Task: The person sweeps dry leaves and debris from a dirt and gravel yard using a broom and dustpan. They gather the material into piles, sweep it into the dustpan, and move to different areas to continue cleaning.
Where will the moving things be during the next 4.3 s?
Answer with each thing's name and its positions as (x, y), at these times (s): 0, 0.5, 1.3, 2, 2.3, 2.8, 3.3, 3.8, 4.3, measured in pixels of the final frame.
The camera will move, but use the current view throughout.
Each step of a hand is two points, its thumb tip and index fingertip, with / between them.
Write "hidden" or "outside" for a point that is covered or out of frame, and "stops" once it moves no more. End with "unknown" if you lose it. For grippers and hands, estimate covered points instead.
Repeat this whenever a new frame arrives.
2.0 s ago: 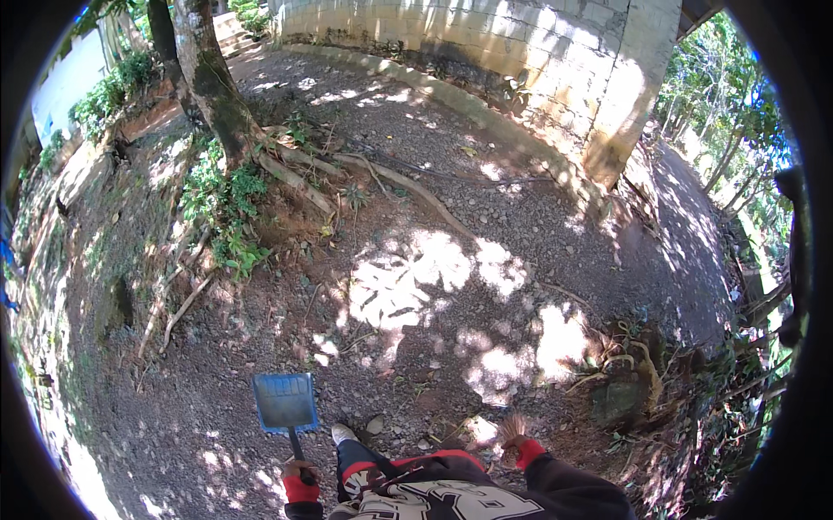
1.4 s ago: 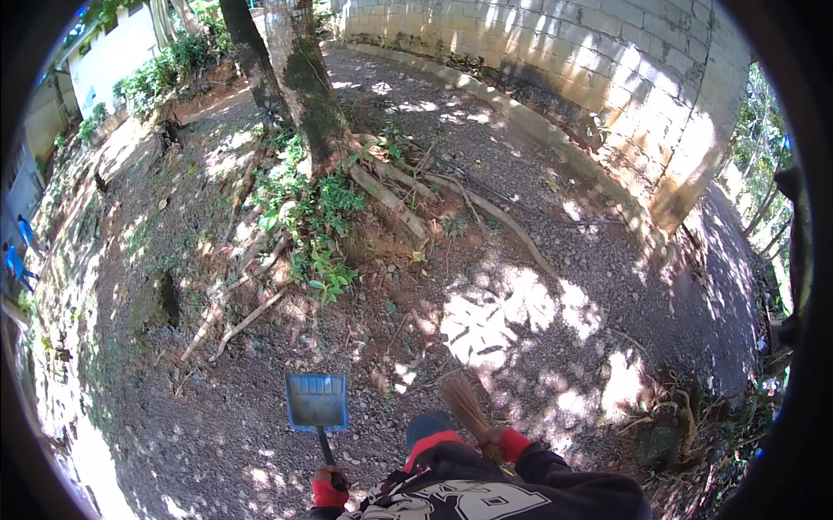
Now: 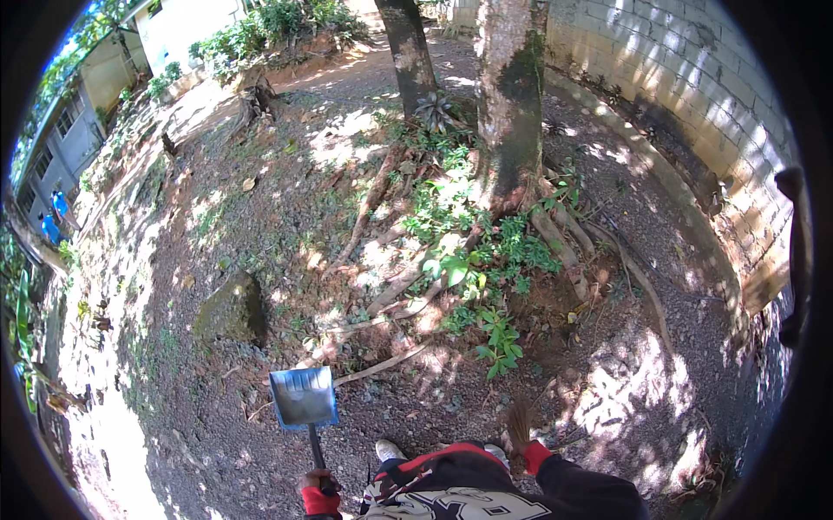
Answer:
blue dustpan with black handle: (305, 398) (282, 371) (291, 299) (283, 300) (291, 302) (292, 300) (298, 290) (292, 294) (291, 295)
brown stick broom: (519, 428) (443, 410) (389, 308) (357, 336) (336, 351) (337, 313) (330, 297) (344, 285) (328, 290)
left hand: (324, 473)/(326, 475) (290, 444)/(290, 446) (255, 375)/(260, 373) (243, 331)/(242, 336) (242, 332)/(242, 336) (235, 321)/(234, 323) (236, 310)/(237, 313) (233, 321)/(234, 321) (235, 324)/(239, 325)
right hand: (505, 454)/(511, 451) (461, 459)/(471, 449) (413, 379)/(422, 360) (323, 387)/(340, 386) (308, 396)/(327, 398) (312, 377)/(332, 371) (326, 345)/(340, 343) (339, 318)/(352, 319) (328, 327)/(336, 328)

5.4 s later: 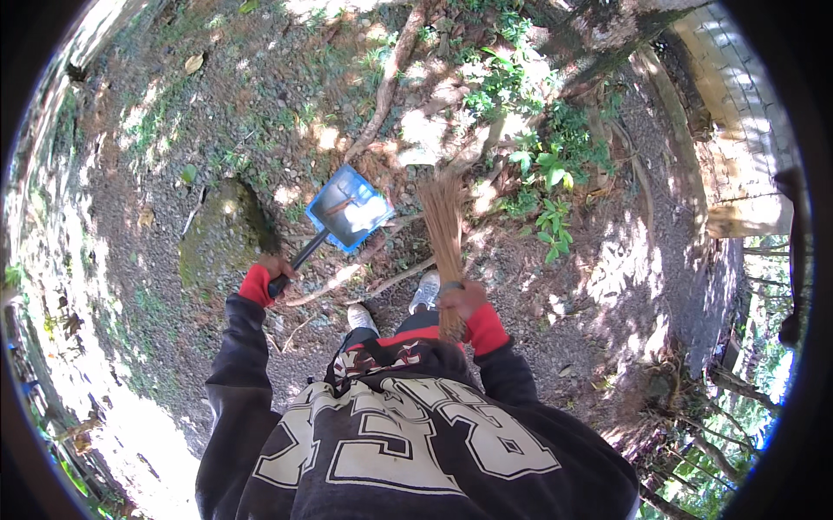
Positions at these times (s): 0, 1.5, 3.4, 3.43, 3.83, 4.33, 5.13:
blue dustpan with black handle: (349, 209) (327, 223) (287, 240) (287, 240) (283, 236) (284, 248) (281, 259)
brown stick broom: (445, 244) (367, 266) (305, 195) (305, 199) (334, 189) (305, 226) (328, 248)
bunch of dry brown leaves: (338, 209) (322, 221) (269, 230) (269, 232) (283, 243) (284, 248) (284, 263)
left hand: (291, 273)/(289, 274) (277, 267)/(278, 270) (274, 301)/(274, 305) (275, 303)/(275, 307) (269, 296)/(272, 299) (269, 311)/(272, 313) (284, 331)/(284, 334)
right hand: (448, 304)/(454, 293) (379, 334)/(382, 322) (339, 212)/(344, 200) (343, 218)/(347, 205) (372, 229)/(380, 213) (364, 267)/(367, 248) (390, 290)/(389, 268)

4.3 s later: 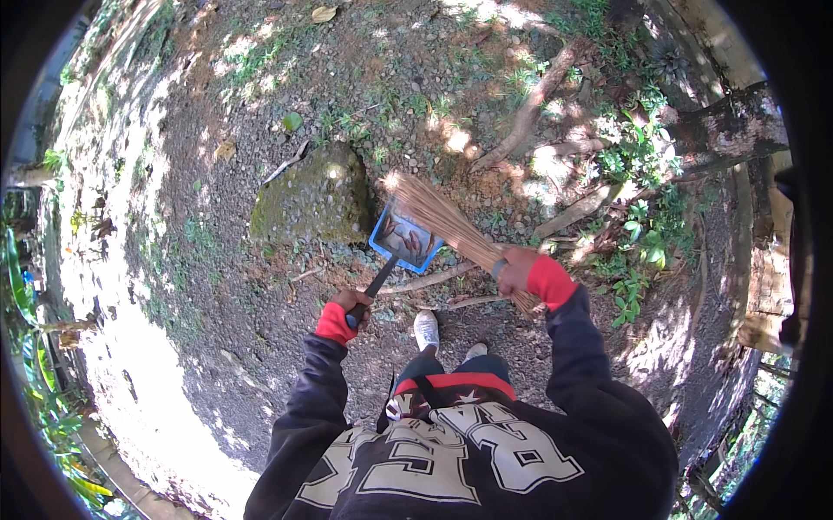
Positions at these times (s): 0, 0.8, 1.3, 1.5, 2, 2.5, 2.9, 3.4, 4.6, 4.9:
blue dustpan with black handle: (405, 239) (397, 249) (464, 207) (495, 189) (476, 197) (486, 192) (481, 176) (471, 162) (445, 155) (444, 142)
brown stick broom: (452, 229) (466, 259) (571, 254) (591, 214) (527, 247) (589, 216) (602, 211) (593, 208) (590, 183) (474, 199)
bunch of dry brown leaves: (405, 239) (399, 254) (459, 210) (489, 195) (474, 202) (479, 197) (477, 179) (466, 166) (437, 159) (440, 149)
left hand: (367, 299)/(367, 302) (376, 324)/(374, 328) (389, 282)/(389, 282) (415, 261)/(417, 256) (413, 250)/(408, 252) (406, 244)/(406, 242) (391, 221)/(392, 222) (386, 205)/(386, 205) (376, 206)/(370, 206) (381, 183)/(376, 185)
right hand: (505, 291)/(508, 273) (521, 320)/(520, 298) (568, 323)/(571, 315) (580, 267)/(584, 267) (542, 338)/(547, 324) (593, 266)/(598, 264) (591, 266)/(594, 266) (592, 283)/(597, 274) (574, 240)/(580, 242) (461, 260)/(470, 258)

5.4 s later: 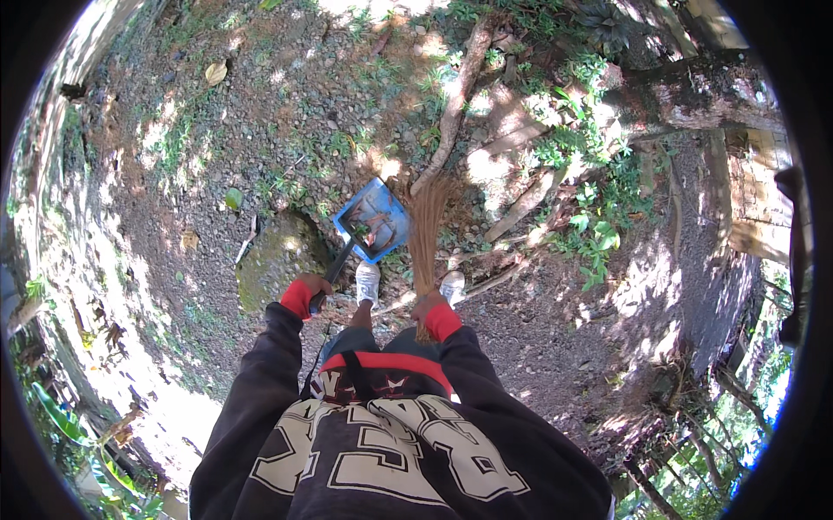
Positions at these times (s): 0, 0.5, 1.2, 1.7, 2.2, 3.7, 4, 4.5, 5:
blue dustpan with black handle: (372, 221) (347, 206) (362, 188) (447, 129) (473, 110) (427, 63) (419, 66) (429, 60) (436, 65)
brown stick broom: (424, 244) (432, 190) (465, 214) (605, 117) (566, 131) (557, 52) (527, 94) (543, 45) (536, 48)
bunch of dry brown leaves: (370, 230) (345, 213) (358, 194) (442, 133) (468, 114) (420, 66) (413, 69) (422, 63) (432, 68)
left hand: (328, 291)/(327, 293) (309, 287)/(308, 285) (295, 282)/(304, 271) (364, 227)/(368, 218) (408, 202)/(408, 196) (353, 138)/(359, 127) (348, 148)/(353, 142) (365, 148)/(358, 136) (376, 149)/(373, 141)
right hand: (421, 321)/(422, 299) (425, 266)/(439, 256) (449, 311)/(466, 294) (585, 184)/(587, 181) (582, 224)/(591, 213) (576, 95)/(581, 97) (577, 152)/(576, 152) (566, 69)/(567, 69) (564, 93)/(561, 87)

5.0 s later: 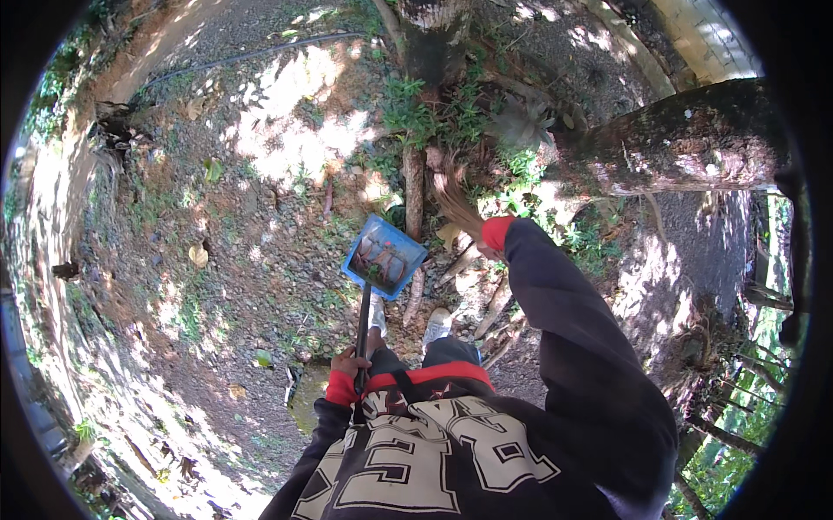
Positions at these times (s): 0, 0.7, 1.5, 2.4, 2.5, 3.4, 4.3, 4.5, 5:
blue dustpan with black handle: (383, 257) (372, 264) (375, 295) (331, 327) (332, 333) (335, 347) (344, 366) (349, 367) (354, 365)
brown stick broom: (461, 211) (463, 271) (509, 244) (492, 325) (492, 321) (451, 319) (502, 238) (474, 229) (486, 249)
bunch of dry brown leaves: (380, 263) (369, 269) (372, 299) (328, 333) (330, 337) (333, 350) (343, 370) (349, 372) (353, 370)
left hand: (366, 363)/(361, 348) (348, 372)/(347, 361) (364, 396)/(357, 383) (330, 413)/(327, 400) (332, 415)/(328, 404) (336, 432)/(334, 425) (368, 449)/(364, 440) stops
right hand: (495, 254)/(492, 244) (504, 315)/(504, 298) (560, 292)/(561, 279) (489, 392)/(503, 377) (476, 378)/(489, 365) (484, 369)/(489, 352) (544, 290)/(541, 275) (496, 254)/(500, 248) (531, 303)/(531, 293)

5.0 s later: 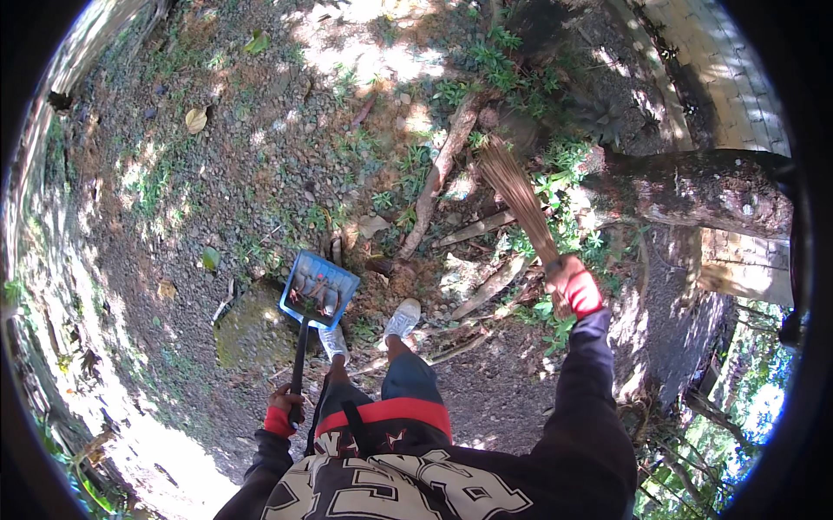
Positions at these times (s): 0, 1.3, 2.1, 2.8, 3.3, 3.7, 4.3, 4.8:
blue dustpan with black handle: (319, 291) (298, 292) (392, 234) (349, 257) (323, 360) (326, 392) (304, 318) (287, 257)
brown stick broom: (523, 211) (513, 239) (475, 245) (460, 304) (381, 285) (344, 343) (415, 323) (321, 307)
bunch of dry brown leaves: (315, 298) (294, 299) (387, 239) (345, 267) (323, 366) (325, 395) (301, 322) (287, 262)
left hand: (300, 397)/(293, 383) (287, 389)/(285, 377) (341, 331)/(342, 324) (290, 391)/(285, 365) (317, 473)/(313, 458) (334, 497)/(324, 481) (282, 422)/(278, 404) (242, 317)/(242, 314)
right hand: (551, 283)/(552, 273) (511, 300)/(519, 293) (516, 304)/(515, 287) (500, 383)/(502, 361) (435, 339)/(437, 316) (386, 359)/(391, 345) (460, 393)/(463, 374) (312, 368)/(325, 362)

